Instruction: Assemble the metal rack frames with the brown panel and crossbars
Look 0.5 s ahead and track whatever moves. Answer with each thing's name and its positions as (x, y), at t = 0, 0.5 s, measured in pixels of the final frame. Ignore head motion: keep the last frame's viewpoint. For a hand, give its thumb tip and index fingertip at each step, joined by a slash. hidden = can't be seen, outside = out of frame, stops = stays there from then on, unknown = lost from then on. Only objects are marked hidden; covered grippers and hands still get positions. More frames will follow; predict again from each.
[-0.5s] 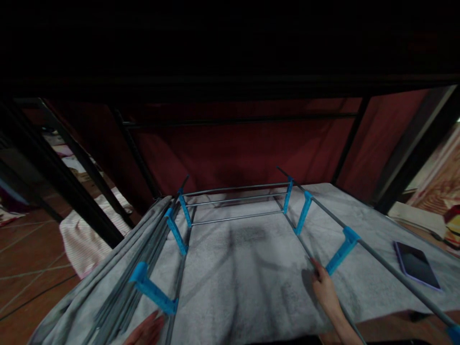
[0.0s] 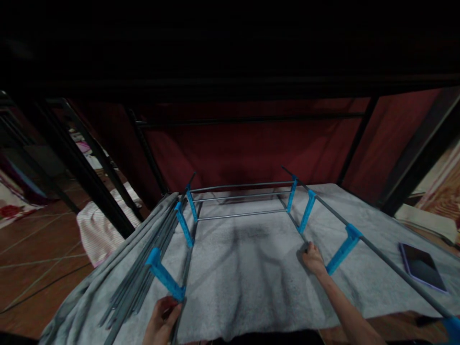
left hand: (183, 303)/(178, 299) (189, 285)/(190, 285)

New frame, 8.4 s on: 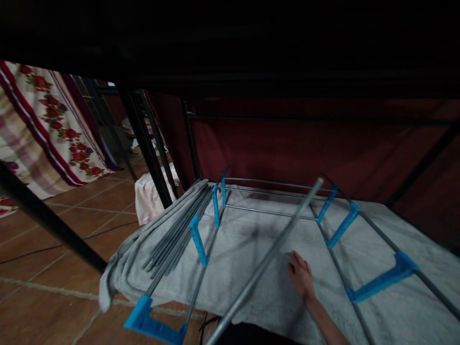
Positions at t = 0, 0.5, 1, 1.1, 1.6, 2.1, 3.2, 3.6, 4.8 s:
gray metal crossbar rod: hidden (270, 280) (263, 247) (266, 238) (284, 219) (278, 212) (274, 209) (273, 205) (273, 203)
right hand: (289, 266)/(288, 256) (311, 244)/(308, 242) (305, 225)/(304, 223) (303, 226)/(302, 224) (284, 219)/(286, 217) (274, 208)/(275, 208) (270, 207)/(270, 207) (268, 202)/(269, 203) (266, 198)/(266, 200)

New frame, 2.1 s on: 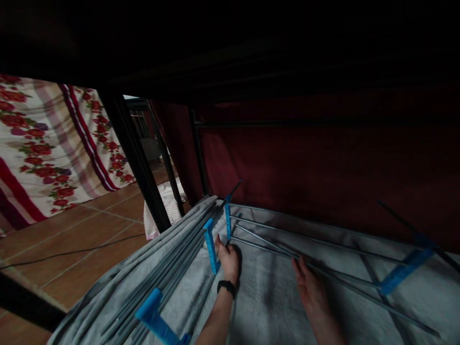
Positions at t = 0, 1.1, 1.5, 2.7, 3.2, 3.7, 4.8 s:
gray metal crossbar rod: (309, 265) (301, 256) (300, 249) (299, 245) (297, 248) stops
left hand: (229, 246)/(220, 236) (237, 239)/(225, 228) stops
right hand: (302, 259)/(304, 257) (295, 255)/(296, 254) (292, 246)/(293, 246) (289, 239)/(288, 240) unknown

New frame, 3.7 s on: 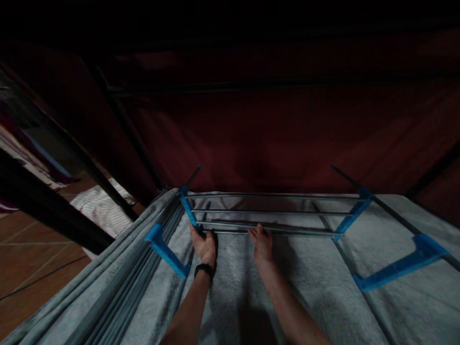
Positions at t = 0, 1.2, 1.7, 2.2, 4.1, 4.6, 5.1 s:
left hand: (207, 232)/(191, 224) (207, 231)/(188, 226) (241, 329)/(237, 300) outside/(235, 329) (221, 328)/(212, 301) (197, 234)/(184, 227) unknown

